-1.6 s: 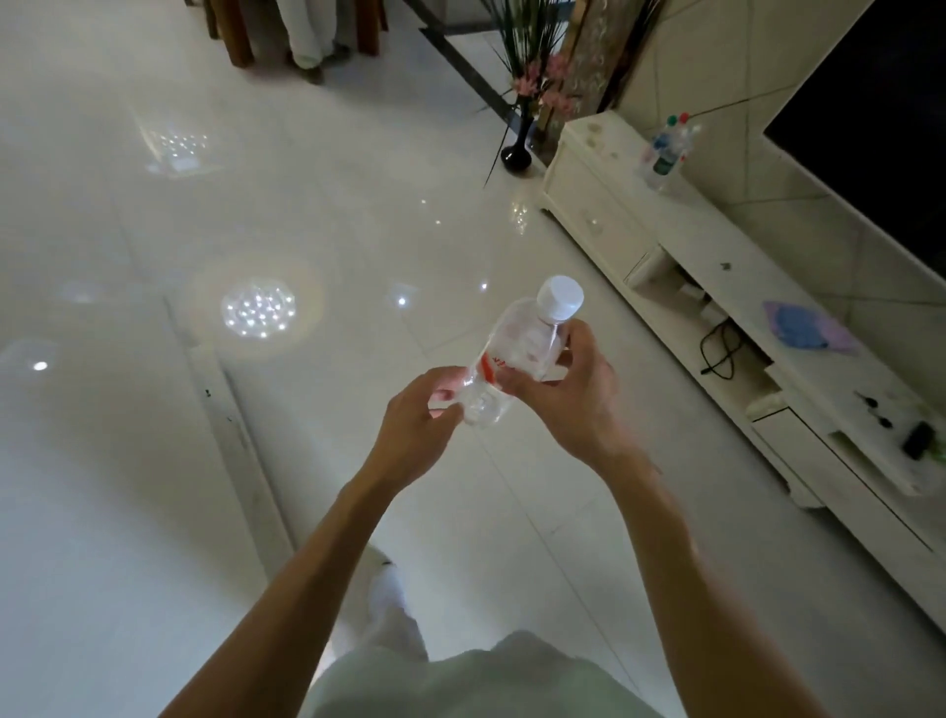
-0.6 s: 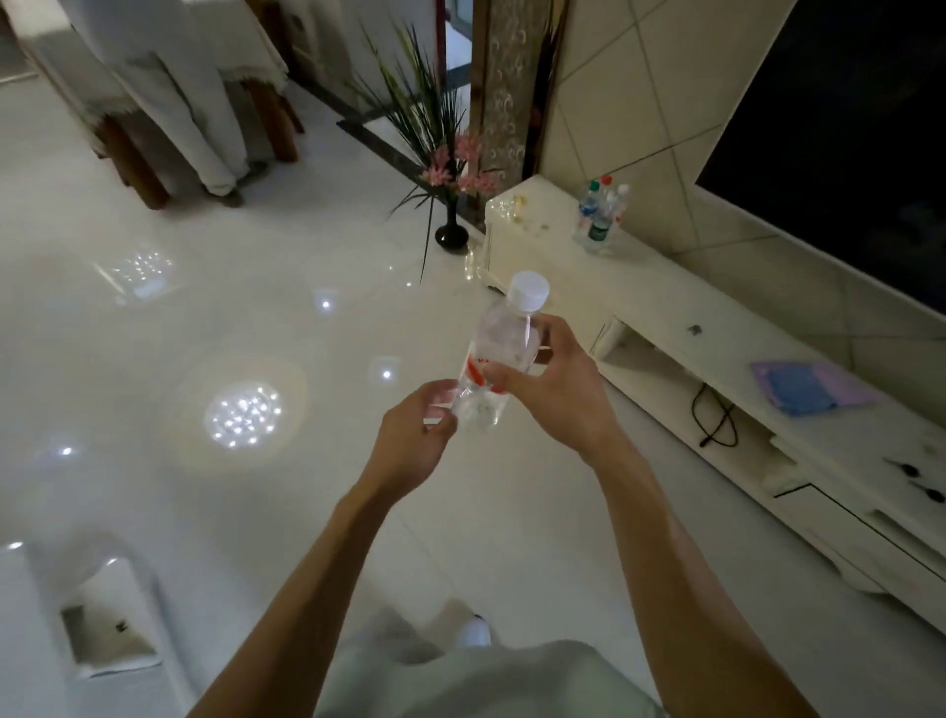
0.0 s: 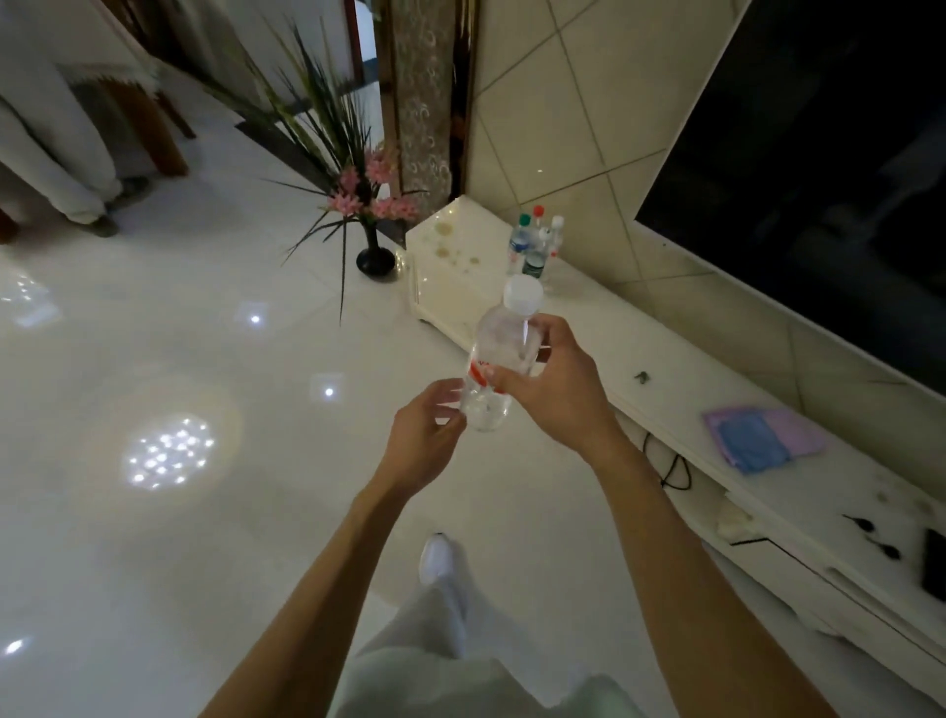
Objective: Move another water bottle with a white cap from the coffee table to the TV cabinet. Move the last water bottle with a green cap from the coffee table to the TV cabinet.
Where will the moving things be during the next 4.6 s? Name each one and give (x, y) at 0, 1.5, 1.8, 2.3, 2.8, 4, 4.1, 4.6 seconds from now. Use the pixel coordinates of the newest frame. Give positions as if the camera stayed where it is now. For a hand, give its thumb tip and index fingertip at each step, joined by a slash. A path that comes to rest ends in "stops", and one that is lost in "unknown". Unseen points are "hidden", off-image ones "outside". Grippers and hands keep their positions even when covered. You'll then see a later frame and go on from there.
clear water bottle with white cap and red label: (503, 351) (598, 193) (586, 217) (570, 237) (572, 237) (609, 218) (609, 218) hidden
left hand: (464, 410)/(466, 384) (571, 234)/(570, 232) (566, 254)/(565, 250) (561, 265)/(558, 265) (565, 264)/(563, 261) (732, 304)/(731, 314) (752, 350)/(748, 359) (883, 708)/outside
right hand: (483, 364)/(522, 318) (586, 197)/(609, 193) (574, 225)/(596, 220) (558, 254)/(576, 246) (559, 254)/(581, 246) (769, 379)/(769, 385) (790, 442)/(791, 450) outside

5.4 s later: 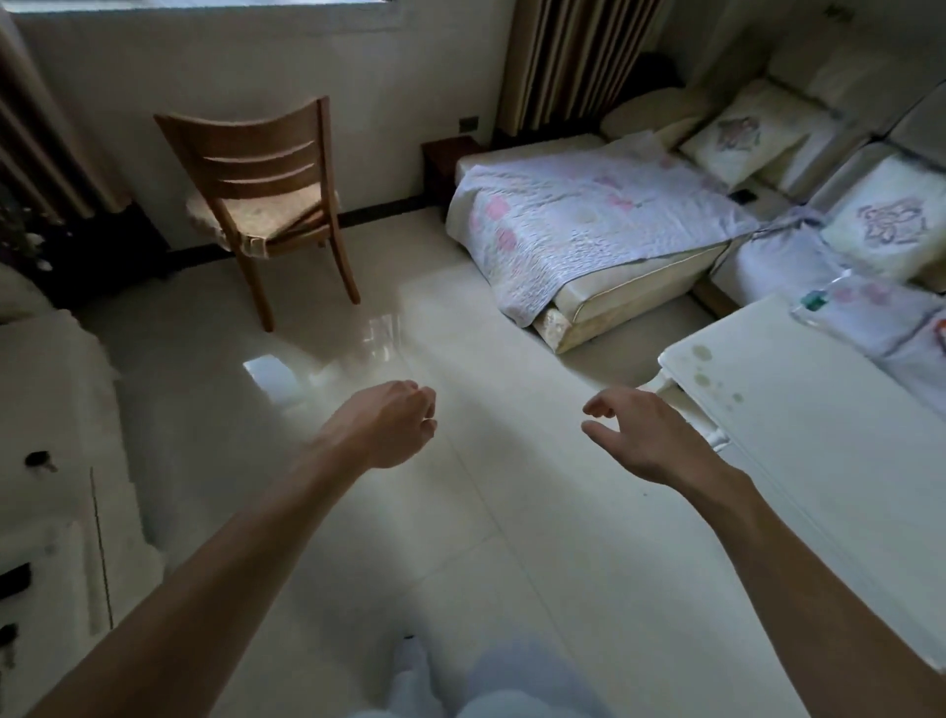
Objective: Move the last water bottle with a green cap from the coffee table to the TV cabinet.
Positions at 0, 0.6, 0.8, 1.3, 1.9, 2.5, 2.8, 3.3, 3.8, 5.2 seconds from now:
water bottle with green-and-white cap and green label: (817, 298) (817, 298) (817, 298) (817, 298) (817, 298) (817, 298) (817, 298) (817, 298) (827, 300) (872, 296)
left hand: (436, 409)/(430, 407) (587, 270)/(577, 271) (640, 224)/(627, 224) (662, 181)/(654, 183) (707, 136)/(705, 142) (800, 146)/(790, 153) (827, 164)/(816, 170) (844, 204)/(837, 211) (830, 222)/(828, 230) (853, 263)/(865, 279)
right hand: (585, 419)/(586, 408) (690, 299)/(688, 297) (732, 253)/(732, 254) (723, 209)/(725, 212) (750, 165)/(754, 170) (836, 179)/(839, 185) (854, 196)/(859, 203) (841, 243)/(852, 252) (824, 273)/(846, 293) (890, 234)/(911, 266)

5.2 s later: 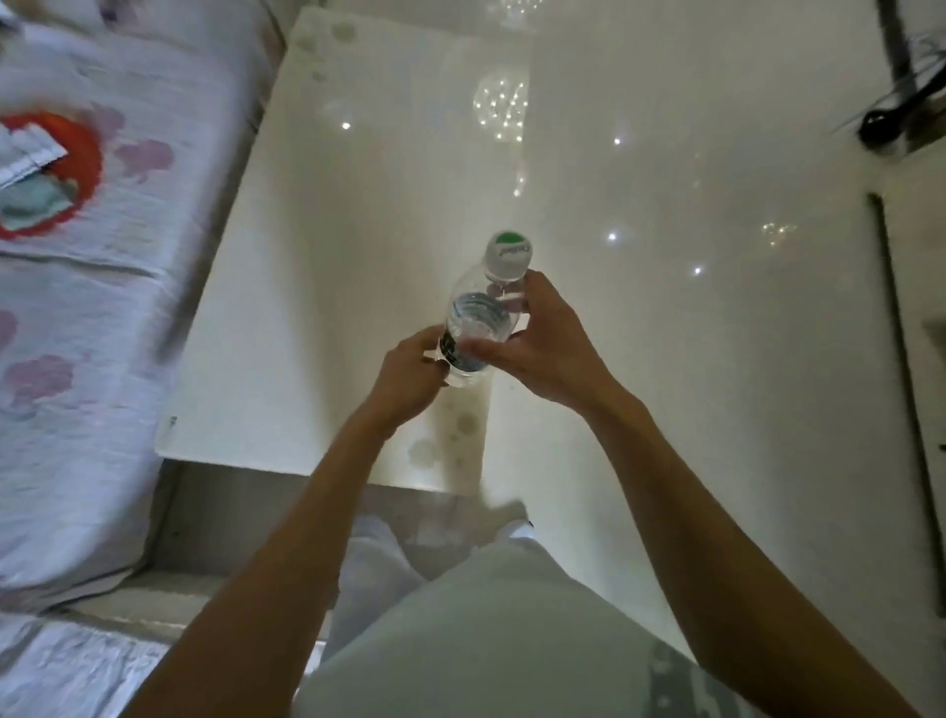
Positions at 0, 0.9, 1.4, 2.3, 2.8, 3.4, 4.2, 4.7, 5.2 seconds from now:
water bottle with green-and-white cap and green label: (482, 311) outside outside outside outside outside outside outside outside
left hand: (447, 368)/(467, 335) (893, 381)/(912, 353) (888, 194)/(906, 175) outside outside outside outside outside outside
right hand: (456, 343)/(493, 280) outside outside outside outside outside outside outside outside

